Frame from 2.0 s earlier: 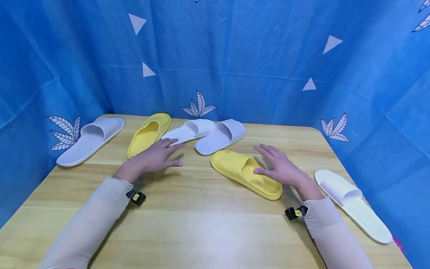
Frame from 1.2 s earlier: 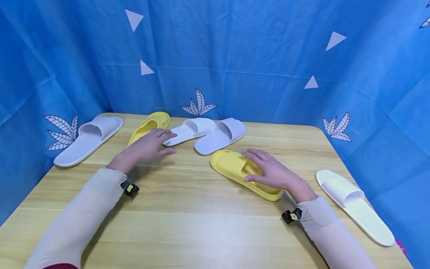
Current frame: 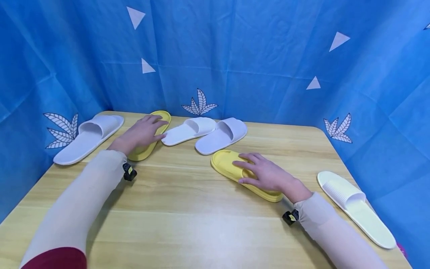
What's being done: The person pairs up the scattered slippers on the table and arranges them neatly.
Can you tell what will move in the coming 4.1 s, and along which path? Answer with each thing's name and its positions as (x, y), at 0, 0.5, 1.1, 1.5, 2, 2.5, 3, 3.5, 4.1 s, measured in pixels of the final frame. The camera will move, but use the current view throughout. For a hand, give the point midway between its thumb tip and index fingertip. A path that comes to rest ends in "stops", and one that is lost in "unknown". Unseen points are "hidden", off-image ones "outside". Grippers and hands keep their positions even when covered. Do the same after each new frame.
yellow slipper: (149, 134) (150, 134) (149, 135) (148, 136) (146, 138) (143, 141) (141, 144) (137, 149) (133, 157)

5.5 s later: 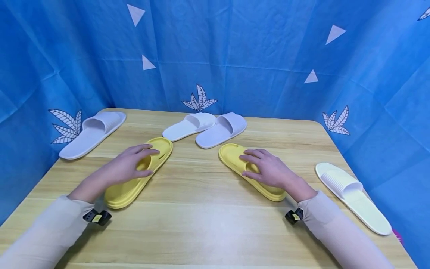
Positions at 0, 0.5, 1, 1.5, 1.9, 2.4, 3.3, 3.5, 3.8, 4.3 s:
yellow slipper: (140, 170) (152, 172) (165, 173) (176, 174) (183, 174) (195, 173) (211, 170) (216, 169) (222, 169) (233, 167)
yellow slipper: (252, 171) (255, 172) (256, 172) (257, 173) (258, 173) (261, 174) (268, 172) (270, 171) (273, 170) (278, 168)
left hand: (152, 162) (164, 165) (177, 169) (189, 171) (197, 172) (208, 171) (227, 167) (231, 165) (237, 164) (247, 161)
right hand: (239, 165) (241, 165) (243, 165) (244, 165) (245, 166) (248, 166) (256, 162) (258, 161) (261, 159) (267, 157)

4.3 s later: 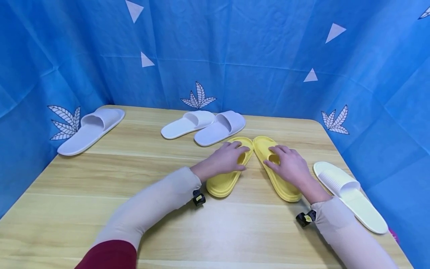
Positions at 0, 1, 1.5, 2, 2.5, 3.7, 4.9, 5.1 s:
yellow slipper: (230, 164) (246, 163) (251, 160) (252, 158) (256, 156) (259, 154) (263, 155) (263, 155)
yellow slipper: (276, 167) (283, 163) (284, 160) (284, 159) (283, 157) (286, 156) stops
left hand: (245, 159) (260, 156) (264, 152) (266, 150) (265, 148) (268, 146) (261, 146) (256, 147)
right hand: (265, 155) (273, 151) (275, 148) (274, 146) (276, 143) (281, 143) (277, 140) (274, 138)

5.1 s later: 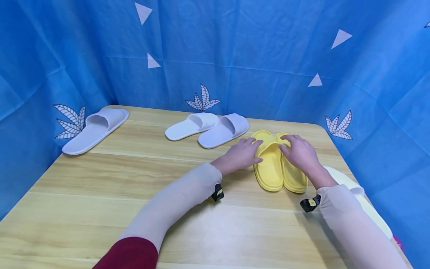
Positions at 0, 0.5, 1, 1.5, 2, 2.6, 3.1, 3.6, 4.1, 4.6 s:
left hand: (260, 150) (246, 149) (225, 148) (204, 146) (189, 141) (169, 135) (151, 130) (132, 125) (119, 118) (111, 117)
right hand: (279, 142) (266, 139) (255, 137) (245, 135) (239, 132) (235, 128) (229, 125) stops

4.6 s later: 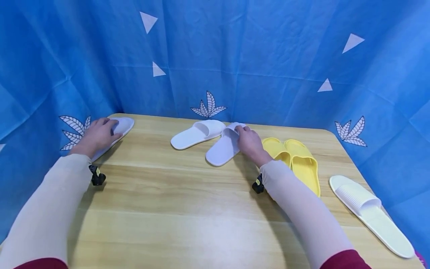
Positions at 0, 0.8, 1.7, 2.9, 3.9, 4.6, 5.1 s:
lavender slipper: (227, 144) (229, 146) (230, 149) (231, 152) (232, 155) (233, 159) (235, 161)
lavender slipper: (101, 140) (103, 140) (104, 140) (105, 143) (109, 148) (116, 154) (126, 159)
left hand: (117, 126) (114, 125) (116, 129) (118, 133) (121, 135) (129, 142) (139, 148)
right hand: (236, 133) (223, 129) (221, 132) (220, 136) (220, 140) (221, 143) (223, 145)

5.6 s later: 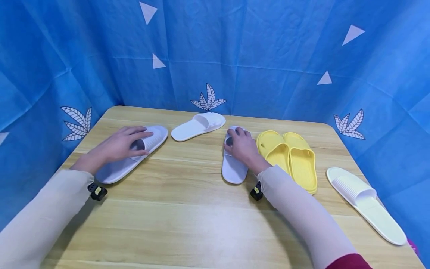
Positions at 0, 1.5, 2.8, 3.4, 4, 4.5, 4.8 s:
lavender slipper: (134, 153) (167, 161) (196, 158) (204, 157) (212, 157) stops
left hand: (146, 144) (180, 156) (209, 149) (217, 145) (220, 142) stops
right hand: (224, 138) (226, 142) (227, 144) (228, 145) (228, 144) (231, 144) (232, 144)

